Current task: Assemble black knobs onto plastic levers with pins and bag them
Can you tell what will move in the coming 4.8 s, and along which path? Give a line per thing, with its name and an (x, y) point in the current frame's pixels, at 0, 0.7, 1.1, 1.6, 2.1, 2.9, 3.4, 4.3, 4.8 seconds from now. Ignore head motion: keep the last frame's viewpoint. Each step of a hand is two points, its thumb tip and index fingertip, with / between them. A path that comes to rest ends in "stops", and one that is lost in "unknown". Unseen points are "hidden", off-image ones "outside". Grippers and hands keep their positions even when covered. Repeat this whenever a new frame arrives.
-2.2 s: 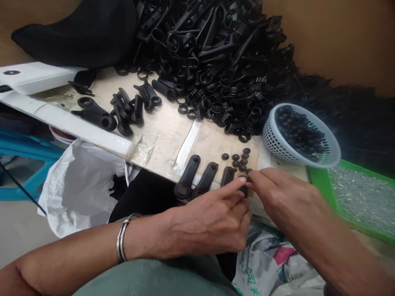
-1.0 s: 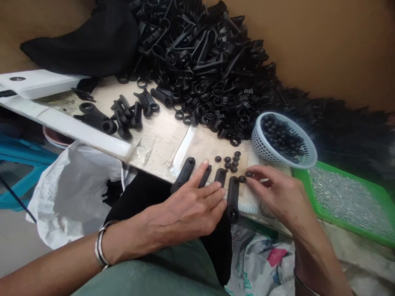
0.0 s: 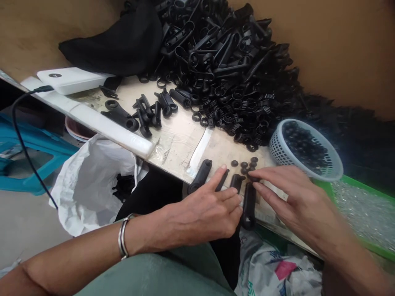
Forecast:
small black round knob: (251, 178) (241, 174) stops
left hand: (232, 209)/(238, 206) (231, 209)/(238, 206) (232, 209)/(239, 206) (233, 208)/(238, 205) (232, 210)/(238, 206) (232, 209)/(239, 205) (233, 209)/(236, 207) (232, 212)/(238, 208) (226, 205)/(229, 198)
right hand: (258, 183)/(251, 175) (249, 179)/(238, 171) (250, 179)/(240, 171) (254, 181)/(245, 173) (254, 180)/(254, 171) (246, 177)/(243, 184) (247, 182)/(245, 169) (275, 174)/(268, 165) (258, 176)/(250, 173)

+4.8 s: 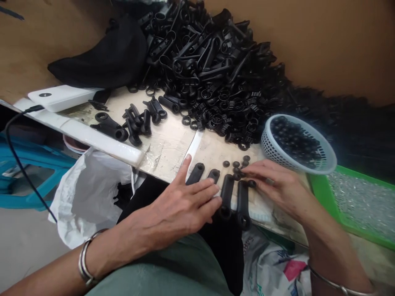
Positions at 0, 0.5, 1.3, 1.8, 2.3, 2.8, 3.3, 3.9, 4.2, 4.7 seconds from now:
small black round knob: (242, 173) (264, 179) (290, 184) (223, 175) (217, 172) (215, 172) (215, 172) (216, 174) (220, 171) (220, 171)
left hand: (216, 208)/(221, 200) (210, 207)/(216, 197) (208, 206)/(214, 200) (205, 204)/(211, 201) (205, 202)/(212, 198) (205, 204)/(211, 199) (206, 203)/(212, 200) (205, 203)/(212, 199) (207, 204)/(212, 200) (207, 205)/(214, 198)
right hand: (250, 176)/(242, 173) (263, 183)/(261, 175) (296, 185)/(285, 186) (227, 178)/(223, 171) (219, 175)/(221, 172) (218, 173)/(222, 175) (216, 173)/(220, 175) (215, 174)/(220, 172) (238, 174)/(234, 166) (223, 176)/(222, 187)

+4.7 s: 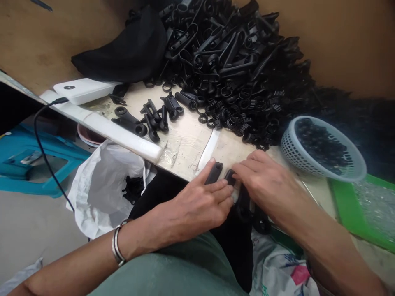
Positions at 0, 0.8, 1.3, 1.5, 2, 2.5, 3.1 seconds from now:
small black round knob: hidden (265, 171) (288, 177) (314, 185) (235, 171) (221, 164) (221, 166)
left hand: (227, 204)/(233, 198) (230, 213)/(236, 203) (212, 201)/(217, 189) (214, 202)/(218, 190) (213, 198)/(216, 192) stops
right hand: (243, 176)/(243, 187) (273, 177)/(266, 172) (290, 179)/(284, 173) (310, 187)/(300, 179) (244, 177)/(237, 171) (230, 166)/(225, 168) (242, 171)/(231, 179)

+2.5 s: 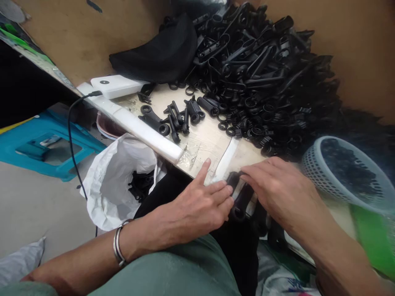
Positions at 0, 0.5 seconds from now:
right hand: (251, 177)/(245, 178) (263, 184)/(251, 190)

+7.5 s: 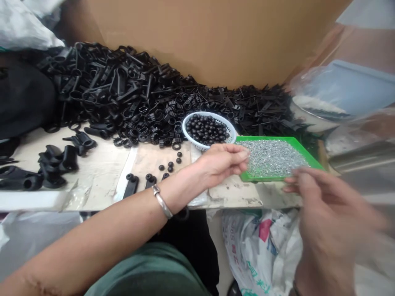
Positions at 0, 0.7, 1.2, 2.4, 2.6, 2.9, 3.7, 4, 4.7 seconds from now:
bunch of small silver pins: (248, 155) (179, 244) (158, 248) (142, 245) (138, 236) (140, 207) (132, 202) (133, 202) (123, 210)
left hand: (254, 158)/(249, 157) (187, 247)/(180, 259) (162, 251)/(162, 258) (144, 249)/(148, 255) (141, 232)/(145, 241) (146, 201)/(146, 207) (134, 203)/(143, 207) (132, 203)/(143, 205) (124, 208)/(131, 216)
right hand: (294, 177)/(295, 172) (240, 189)/(238, 186) (220, 189)/(225, 189) (181, 177)/(186, 169) (185, 186)/(188, 180) (170, 192)/(161, 189) (146, 214)/(148, 207) (146, 212)/(145, 211) (170, 185)/(172, 179)

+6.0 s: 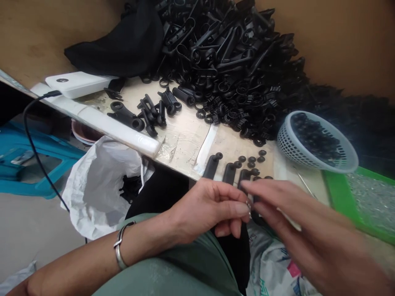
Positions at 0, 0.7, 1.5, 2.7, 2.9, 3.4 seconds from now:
bunch of small silver pins: (249, 207) (248, 212) (233, 192) (219, 177) stops
left hand: (263, 203)/(249, 218) (259, 205)/(252, 226) (240, 186)/(237, 201) (220, 173)/(221, 187) stops
right hand: (264, 205)/(247, 190) (252, 203)/(247, 206) (249, 160)/(249, 161) (236, 167)/(235, 165) (235, 165)/(235, 167) (237, 167)/(235, 160)

